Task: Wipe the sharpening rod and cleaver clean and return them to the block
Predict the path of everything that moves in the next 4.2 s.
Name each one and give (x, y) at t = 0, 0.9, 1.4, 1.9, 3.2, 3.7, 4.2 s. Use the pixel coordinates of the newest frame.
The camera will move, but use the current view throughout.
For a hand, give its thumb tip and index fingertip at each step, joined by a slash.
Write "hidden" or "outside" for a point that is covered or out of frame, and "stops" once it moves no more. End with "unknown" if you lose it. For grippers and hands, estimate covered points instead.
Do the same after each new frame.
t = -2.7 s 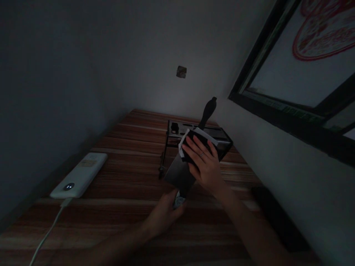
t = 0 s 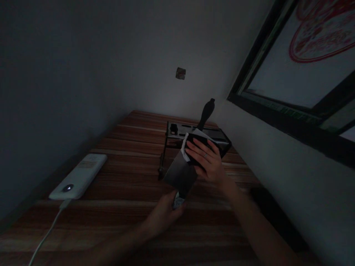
steel cleaver: (182, 170) (178, 172) (188, 162) (189, 160) (190, 167) (192, 154) (195, 134)
black cloth with white edge: (197, 149) (191, 158) (176, 194) (179, 189) (237, 137) (231, 181) (203, 180)
left hand: (187, 203)/(189, 200) (186, 203)/(188, 200) (181, 214)/(184, 196) (184, 206)/(185, 193) (187, 205)/(188, 202) unknown
right hand: (194, 165)/(185, 151) (187, 174)/(179, 158) (175, 221)/(163, 198) (181, 212)/(168, 191) (241, 145)/(242, 127) (230, 184)/(234, 171) (208, 182)/(205, 172)

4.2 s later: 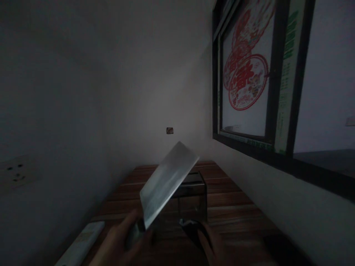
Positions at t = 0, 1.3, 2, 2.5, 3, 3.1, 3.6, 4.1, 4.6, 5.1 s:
steel cleaver: (165, 183) hidden (188, 149) (189, 154) (192, 169) (192, 170) (193, 192) (192, 175) stops
black cloth with white edge: (194, 232) (183, 262) (182, 261) (183, 262) (181, 260) (181, 261) (181, 261) (182, 259) (185, 256) outside
right hand: (199, 234)/(196, 221) outside outside outside outside outside outside outside/(179, 265) (191, 263)/(179, 255) outside

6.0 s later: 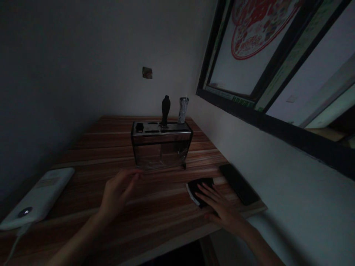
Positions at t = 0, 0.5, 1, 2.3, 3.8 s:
steel cleaver: (181, 124) (181, 124) (181, 124) (217, 120) (221, 125)
black-framed knife block: (162, 146) (162, 146) (162, 146) (198, 143) (203, 146)
left hand: (138, 177)/(141, 174) (121, 161)/(122, 156) (139, 151)/(135, 136) (178, 147)/(174, 130) (183, 156)/(175, 136)
right hand: (203, 218)/(196, 194) (206, 203)/(198, 187) (187, 147)/(186, 132) (219, 142)/(216, 136) (227, 147)/(226, 141)

